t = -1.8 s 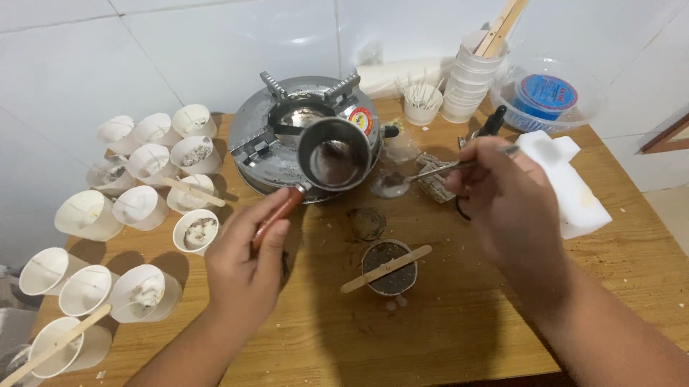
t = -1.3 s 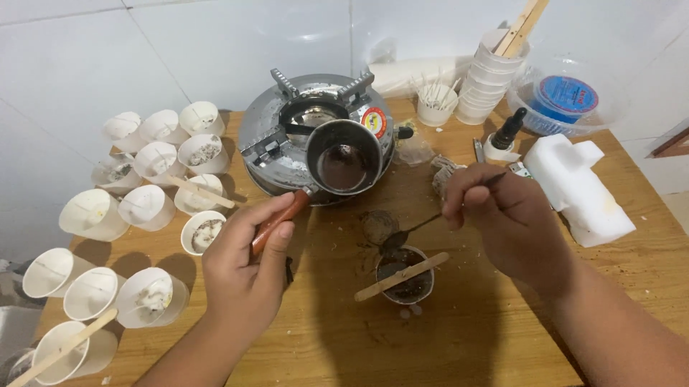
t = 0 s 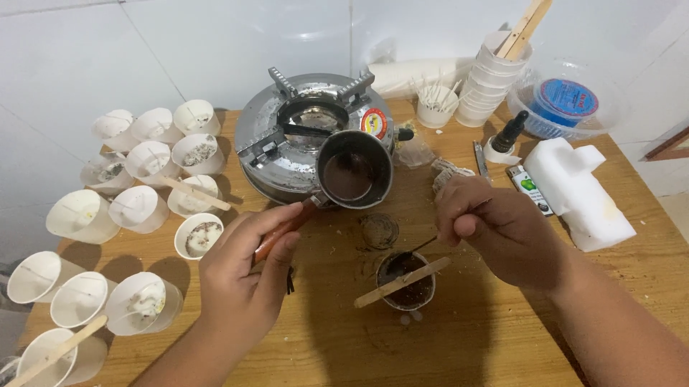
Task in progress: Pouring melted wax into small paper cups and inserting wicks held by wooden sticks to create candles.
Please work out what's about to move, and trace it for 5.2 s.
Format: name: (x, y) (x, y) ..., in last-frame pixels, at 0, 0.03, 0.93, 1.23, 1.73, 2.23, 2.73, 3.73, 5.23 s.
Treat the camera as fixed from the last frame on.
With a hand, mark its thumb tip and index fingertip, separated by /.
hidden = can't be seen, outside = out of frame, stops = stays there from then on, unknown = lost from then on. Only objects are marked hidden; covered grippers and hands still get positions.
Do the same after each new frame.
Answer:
small metal pot with wooden handle: (353, 170) (353, 170) (379, 195) (382, 198) (349, 162) (289, 84) (282, 92) (306, 106) (307, 104)
metal spoon: (431, 241) (431, 241) (467, 183) (440, 191) (389, 146) (323, 51) (307, 54) (337, 76) (343, 84)
left hand: (290, 233)/(295, 208) (290, 233)/(295, 208) (316, 253)/(327, 230) (312, 251)/(319, 226) (267, 227)/(264, 223) (211, 107)/(217, 104) (208, 110)/(206, 98) (245, 138)/(231, 134) (290, 253)/(306, 213)
right hand: (462, 224)/(447, 239) (462, 224)/(447, 240) (514, 140)/(494, 176) (459, 183)/(460, 184) (452, 203)/(447, 151) (457, 176)/(441, 174) (445, 183)/(438, 185) (441, 184)/(435, 187) (410, 321)/(370, 238)

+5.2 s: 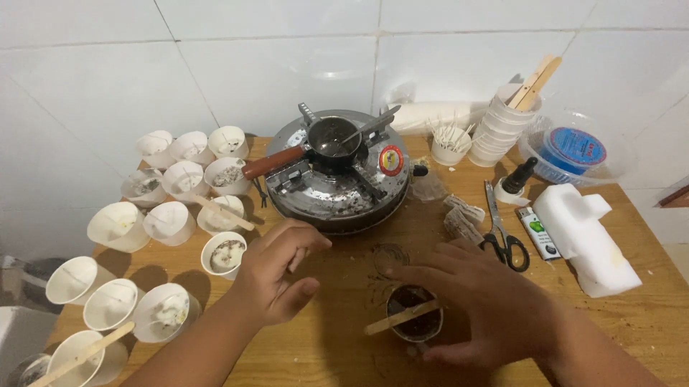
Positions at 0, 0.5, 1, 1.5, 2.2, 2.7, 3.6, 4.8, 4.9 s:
left hand: (313, 282)/(328, 244) (345, 296)/(349, 283) (354, 307)/(330, 302) (360, 308)/(332, 301) (359, 308)/(340, 300) (359, 308)/(345, 300) (355, 302)/(341, 298) (351, 304)/(342, 303) (350, 307)/(342, 303)
right hand: (418, 356)/(385, 272) (434, 334)/(410, 272) (436, 347)/(407, 275) (436, 338)/(404, 277) (441, 338)/(408, 281) (437, 337)/(404, 278) (434, 331)/(402, 274) (437, 279)/(425, 240) (438, 274)/(424, 240)

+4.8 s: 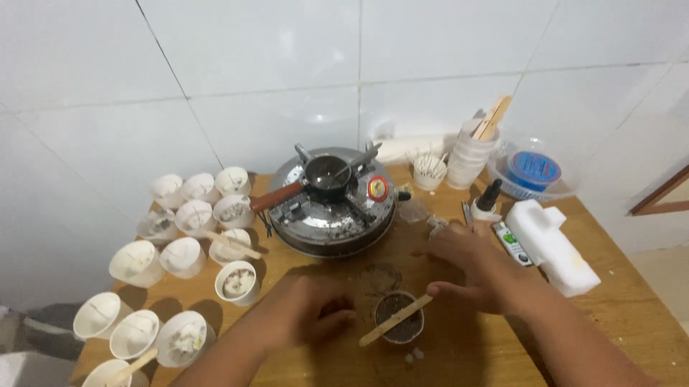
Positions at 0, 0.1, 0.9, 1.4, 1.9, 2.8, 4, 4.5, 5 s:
left hand: (353, 315)/(345, 315) (352, 316)/(344, 313) (352, 303)/(348, 306) (351, 307)/(350, 302) (351, 312)/(349, 306) (350, 310)/(348, 305) (361, 343)/(351, 332) (364, 345)/(352, 330) (363, 341)/(355, 323)
right hand: (425, 287)/(413, 255) (425, 282)/(412, 255) (426, 240)/(420, 231) (427, 237)/(425, 211) (420, 244)/(421, 208) (422, 245)/(418, 231) (432, 302)/(420, 300) stops

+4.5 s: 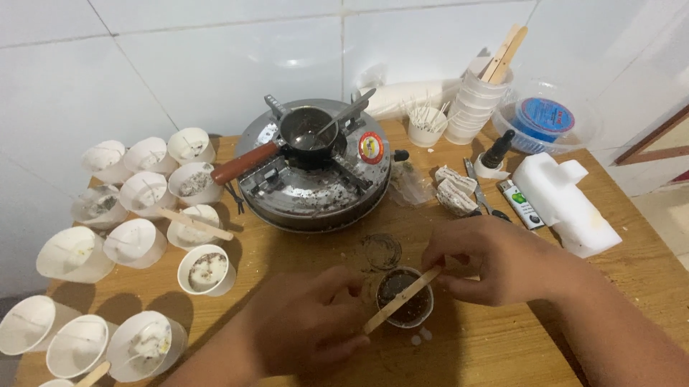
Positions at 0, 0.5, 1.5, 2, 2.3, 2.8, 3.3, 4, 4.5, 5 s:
flat wooden wick stick: (403, 299) (404, 295) (383, 250) (365, 249) (368, 250) stops
small clear bag of dried flowers: (409, 186) (409, 186) (409, 186) (409, 186) (409, 186) (401, 197) (438, 183) (413, 279) (356, 300) (354, 302)
left hand: (365, 336)/(350, 319) (363, 331)/(353, 311) (344, 274)/(346, 268) (334, 268)/(326, 270) (334, 272)/(321, 270) (338, 280)/(325, 269) (337, 276)/(333, 264) (385, 338)/(359, 227) (383, 314)/(370, 261) (385, 318)/(370, 266)
right hand: (437, 282)/(429, 279) (440, 278)/(431, 277) (425, 242)/(409, 233) (414, 239)/(394, 228) (420, 231)/(397, 200) (411, 222)/(409, 202) (452, 189)/(447, 197) (446, 268)/(450, 272) (410, 299)/(409, 290) (404, 315)/(393, 301)

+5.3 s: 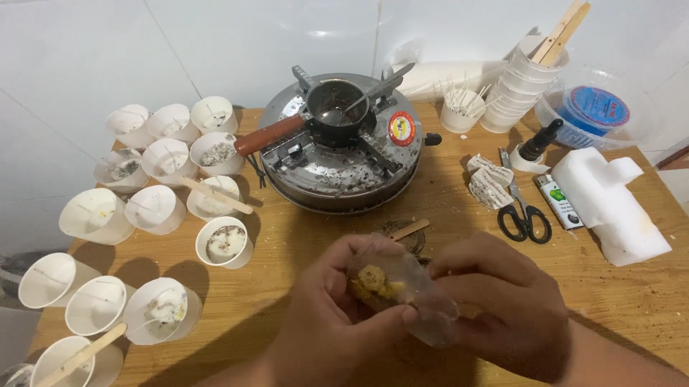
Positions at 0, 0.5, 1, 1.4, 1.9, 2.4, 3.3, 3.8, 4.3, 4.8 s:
small clear bag of dried flowers: (402, 289) (402, 291) (397, 289) (394, 289) (389, 293) (392, 298) (354, 277) (340, 276) (330, 270) (317, 260)
left hand: (412, 312)/(396, 252) (415, 315)/(400, 255) (409, 308)/(396, 258) (406, 306)/(395, 262) (411, 301)/(392, 256) (408, 311)/(391, 259) (351, 270)/(361, 257) (335, 269)/(332, 220) (413, 291)/(408, 269) (414, 288)/(413, 287)
right hand: (412, 316)/(429, 299) (412, 311)/(423, 303) (413, 309)/(413, 297) (400, 301)/(406, 296) (408, 301)/(410, 302) (416, 300)/(416, 301) (463, 230)/(464, 233) (449, 256)/(450, 256) (439, 274)/(439, 273) (427, 277)/(426, 280)

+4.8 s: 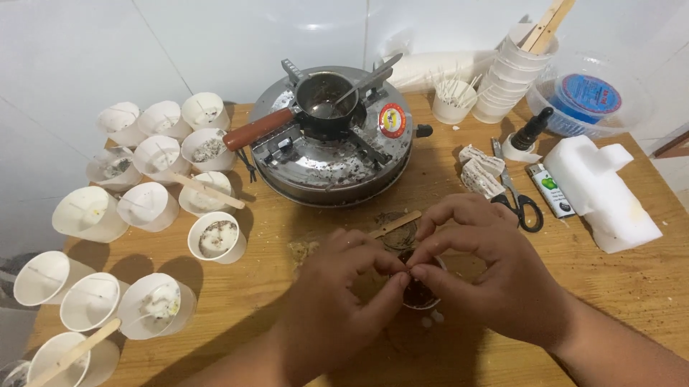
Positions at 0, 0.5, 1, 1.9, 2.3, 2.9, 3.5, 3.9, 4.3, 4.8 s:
left hand: (403, 279)/(401, 278) (401, 271)/(398, 275) (403, 278)/(404, 277) (402, 262)/(402, 263) (400, 267)/(405, 263) (408, 270)/(396, 267) (404, 270)/(401, 269) (403, 271)/(405, 271) (406, 277)/(406, 274) (414, 277)/(405, 284)
right hand: (415, 268)/(415, 271) (419, 262)/(419, 261) (438, 249)/(438, 247) (436, 248)/(438, 246) (432, 249)/(436, 248) (427, 265)/(437, 264) (436, 261)/(426, 266) (435, 270)/(440, 274) (445, 266)/(435, 276) (441, 275)/(443, 280)

